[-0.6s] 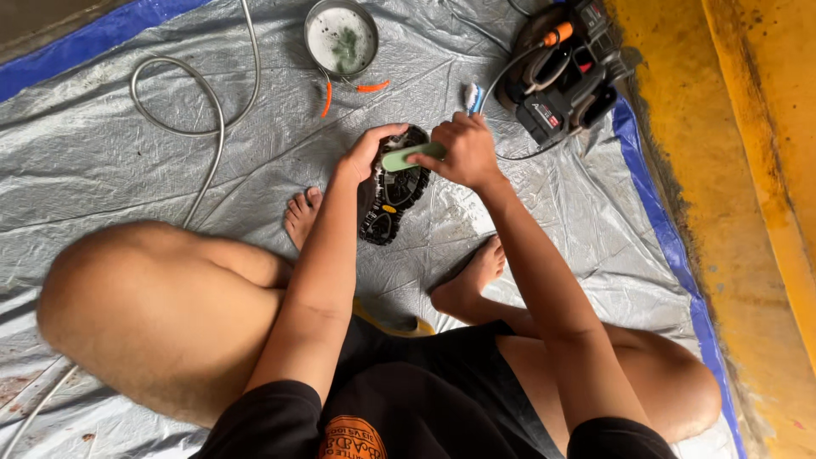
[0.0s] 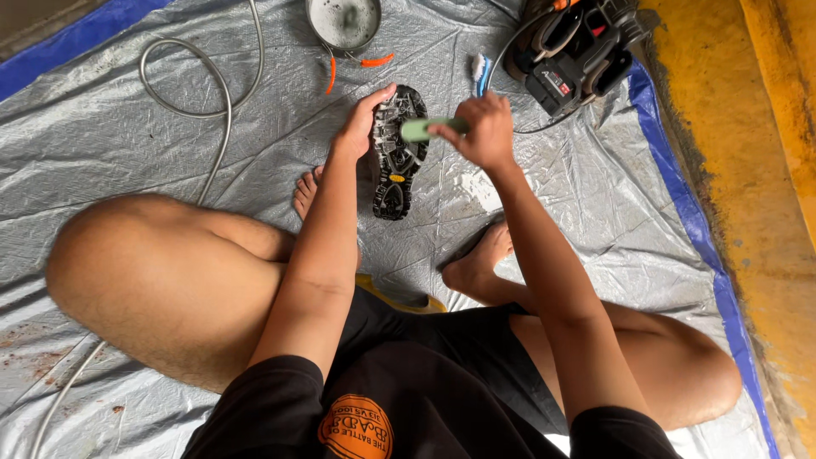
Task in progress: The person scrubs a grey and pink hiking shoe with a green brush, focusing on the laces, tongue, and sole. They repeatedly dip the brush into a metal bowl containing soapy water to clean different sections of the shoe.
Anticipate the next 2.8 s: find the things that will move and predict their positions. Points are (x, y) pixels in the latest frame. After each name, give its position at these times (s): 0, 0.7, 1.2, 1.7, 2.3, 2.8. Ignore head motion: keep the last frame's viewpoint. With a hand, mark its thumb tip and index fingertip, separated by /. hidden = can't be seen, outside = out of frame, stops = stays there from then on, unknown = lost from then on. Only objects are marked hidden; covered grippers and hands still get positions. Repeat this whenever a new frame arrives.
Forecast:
grey and pink hiking shoe: (398, 153) (419, 156) (420, 169) stops
green scrub brush: (433, 129) (465, 115) (435, 132) (444, 126) (438, 139) (461, 120)
left hand: (387, 84)/(393, 93) (415, 91)/(416, 99) (427, 106)/(430, 117) (434, 109)/(440, 115) (433, 115)/(436, 116) (429, 109)/(433, 108)
right hand: (431, 130)/(459, 125) (466, 112)/(475, 101) (424, 136)/(450, 122) (436, 123)/(463, 116) (428, 136)/(457, 129) (454, 117)/(484, 119)

